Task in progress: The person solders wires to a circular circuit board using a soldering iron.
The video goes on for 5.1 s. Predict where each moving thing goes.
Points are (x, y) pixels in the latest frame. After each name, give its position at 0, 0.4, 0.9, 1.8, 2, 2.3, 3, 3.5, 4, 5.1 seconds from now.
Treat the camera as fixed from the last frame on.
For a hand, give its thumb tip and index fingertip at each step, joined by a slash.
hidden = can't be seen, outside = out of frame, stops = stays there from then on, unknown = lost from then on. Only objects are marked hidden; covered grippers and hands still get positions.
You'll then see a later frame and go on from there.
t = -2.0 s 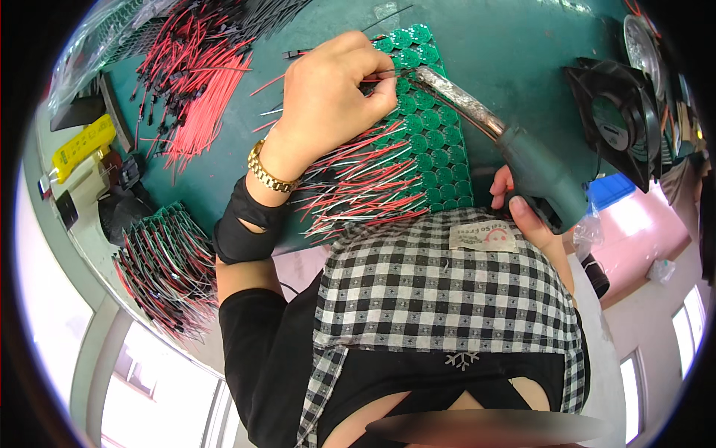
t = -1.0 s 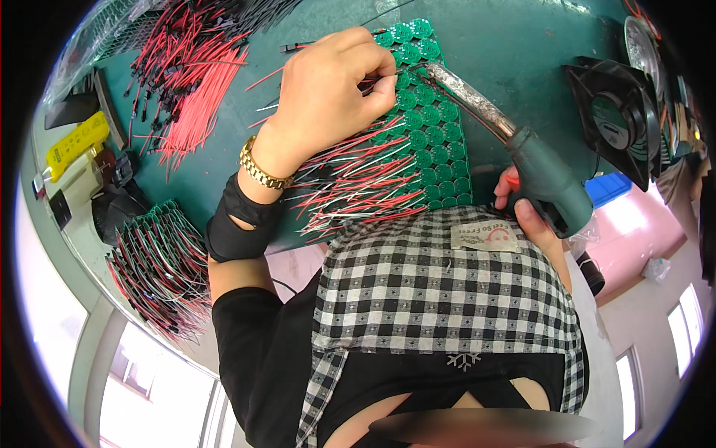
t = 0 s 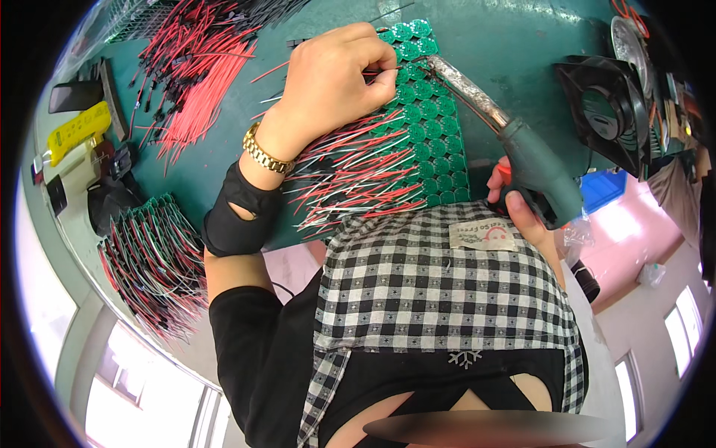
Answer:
green soldering gun: (521, 143) (510, 140) (543, 145) (537, 112) (525, 102) (505, 86) (523, 85) (543, 102) (526, 122) (505, 154)
red and black connector wire: (376, 72) (375, 72) (374, 70) (339, 36) stops
red and black connector wire: hidden hidden hidden (227, 41) (275, 34) hidden hidden hidden (391, 65) (392, 78)
left hand: (385, 69)/(381, 68) (386, 69)/(382, 67) (383, 65)/(381, 63) (230, 46)/(230, 41) (278, 30)/(277, 29) (375, 63)/(375, 63) (387, 53)/(383, 49) (391, 50)/(388, 48) (397, 67)/(391, 66) (399, 76)/(395, 76)
right hand: (503, 196)/(500, 170) (493, 192)/(492, 178) (520, 194)/(515, 150) (520, 151)/(507, 119) (509, 139)/(498, 114) (490, 111)/(479, 96) (512, 117)/(499, 88) (520, 134)/(514, 101) (505, 173)/(503, 134) (488, 197)/(486, 180)

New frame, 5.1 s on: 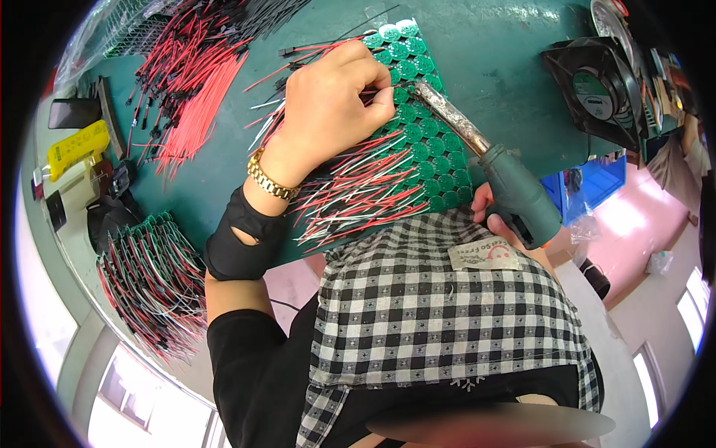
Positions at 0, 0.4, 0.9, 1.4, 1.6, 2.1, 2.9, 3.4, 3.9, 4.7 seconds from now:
green soldering gun: (501, 170) (502, 174) (498, 166) (531, 170) (555, 182) (526, 174) (523, 179) (516, 172) (507, 169) (528, 164)
red and black connector wire: (375, 91) (375, 90) (378, 86) (378, 81) (378, 82) (382, 79) (406, 75) (392, 85) (391, 86) hidden
left hand: (382, 88)/(378, 88) (382, 86)/(379, 87) (383, 81)/(380, 79) (383, 80)/(381, 78) (384, 79)/(380, 75) (388, 75)/(384, 74) (393, 80)/(389, 79) stops
right hand: (483, 217)/(481, 199) (478, 220)/(478, 193) (479, 215)/(476, 197) (493, 221)/(493, 179) (508, 228)/(522, 179) (490, 223)/(493, 178) (487, 216)/(483, 199) (486, 217)/(481, 200) (481, 218)/(479, 207) (500, 215)/(499, 171)

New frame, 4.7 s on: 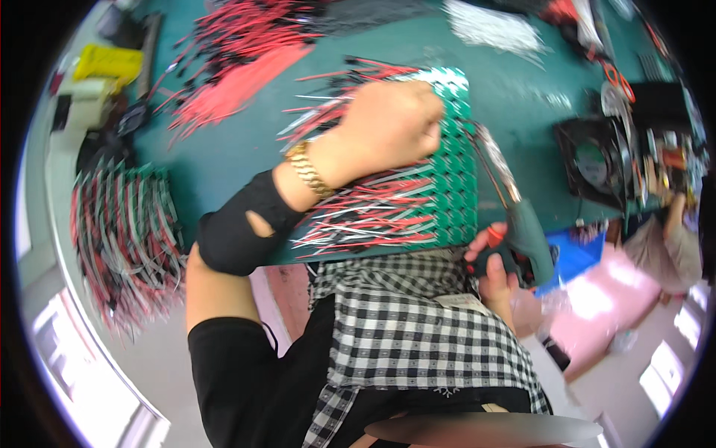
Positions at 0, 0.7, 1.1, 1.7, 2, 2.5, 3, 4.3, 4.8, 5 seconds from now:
green soldering gun: (521, 217) (516, 212) (517, 215) (519, 214) (513, 210) (500, 239) (494, 229) (504, 235) (497, 230) (494, 232)
red and black connector wire: hidden hidden (273, 14) (337, 2) (406, 99) (416, 132) (419, 133) (423, 135) (428, 133) (429, 136)
left hand: (428, 120)/(425, 120) (266, 23)/(260, 22) (274, 22)/(269, 20) (337, 7)/(325, 4) (426, 99)/(419, 95) (427, 134)/(422, 130) (425, 131)/(421, 128) (426, 135)/(423, 135) stops
right hand: (491, 259)/(494, 223) (487, 250)/(493, 216) (486, 249)/(493, 215) (484, 246)/(491, 215) (477, 245)/(485, 211) (469, 268)/(469, 252) (466, 264)/(466, 249) (472, 266)/(470, 256) (467, 265)/(465, 253) (465, 264)/(464, 254)

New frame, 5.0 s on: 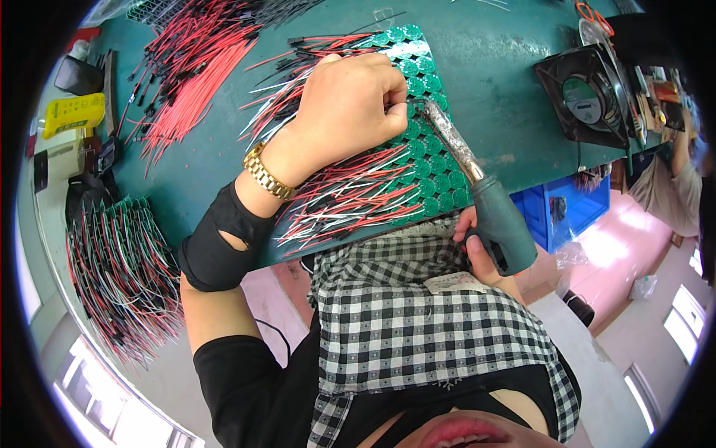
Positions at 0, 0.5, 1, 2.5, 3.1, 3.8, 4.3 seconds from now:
green soldering gun: (490, 197) (510, 198) (512, 195) (514, 191) (516, 214) (488, 214) (505, 217)
red and black connector wire: hidden hidden hidden (172, 18) (387, 120) (385, 117) (395, 114)
left hand: (393, 102)/(390, 101) (393, 101)/(388, 103) (327, 34)/(313, 32) (144, 18)/(159, 13) (390, 120)/(390, 115) (391, 118)/(387, 113) (393, 116)/(387, 110)
right hand: (464, 237)/(461, 226) (481, 239)/(480, 205) (485, 237)/(490, 198) (482, 232)/(488, 196) (482, 244)/(485, 218) (463, 246)/(461, 236) (472, 251)/(468, 228)

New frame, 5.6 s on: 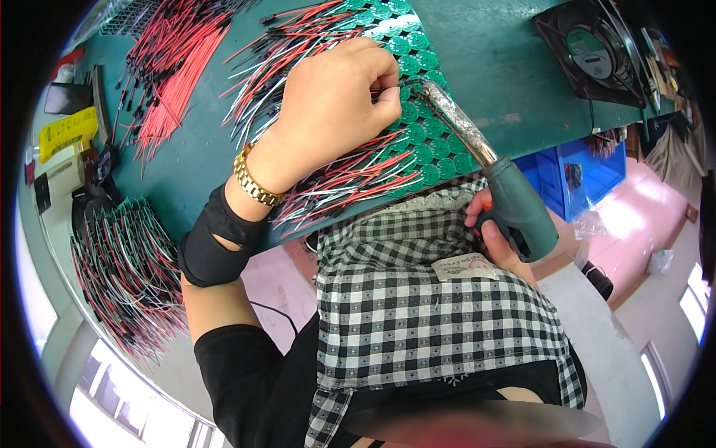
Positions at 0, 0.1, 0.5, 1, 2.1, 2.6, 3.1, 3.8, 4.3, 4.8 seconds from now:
green soldering gun: (507, 181) (506, 181) (515, 184) (535, 175) (522, 183) (525, 189) (524, 192) (511, 194) (528, 196) (527, 196)
red and black connector wire: hidden hidden hidden hidden outside (400, 90) (381, 107) (383, 108) (382, 111) (405, 104)
left hand: (387, 87)/(382, 83) (387, 88)/(383, 83) (388, 87)/(383, 84) (389, 84)/(383, 83) outside (396, 92)/(395, 86) (390, 99)/(384, 100) (390, 103)/(381, 105) (386, 103)/(382, 100) (396, 109)/(399, 105)
right hand: (481, 221)/(475, 203) (481, 222)/(474, 204) (488, 225)/(483, 198) (505, 220)/(512, 182) (497, 235)/(494, 188) (491, 226)/(488, 204) (489, 231)/(486, 206) (487, 234)/(482, 205) (497, 240)/(491, 204) (495, 237)/(490, 201)

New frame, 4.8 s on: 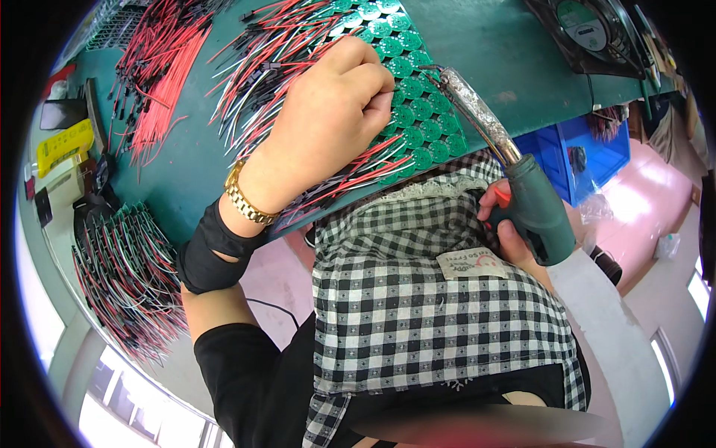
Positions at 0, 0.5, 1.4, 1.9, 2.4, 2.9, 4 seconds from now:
green soldering gun: (529, 179) (513, 179) (519, 174) (525, 170) (526, 171) (559, 162) (534, 180)
red and black connector wire: hidden hidden hidden hidden (166, 36) hidden (389, 91)
left hand: (384, 95)/(385, 90) (385, 89)/(383, 87) (372, 92)/(378, 87) (163, 54)/(164, 45) (170, 41)/(168, 39) (371, 76)/(365, 74) (384, 93)/(380, 88)
right hand: (497, 225)/(490, 186) (490, 223)/(484, 193) (499, 223)/(494, 175) (506, 219)/(500, 180) (505, 221)/(501, 179) (531, 207)/(535, 163) (499, 223)/(498, 178)

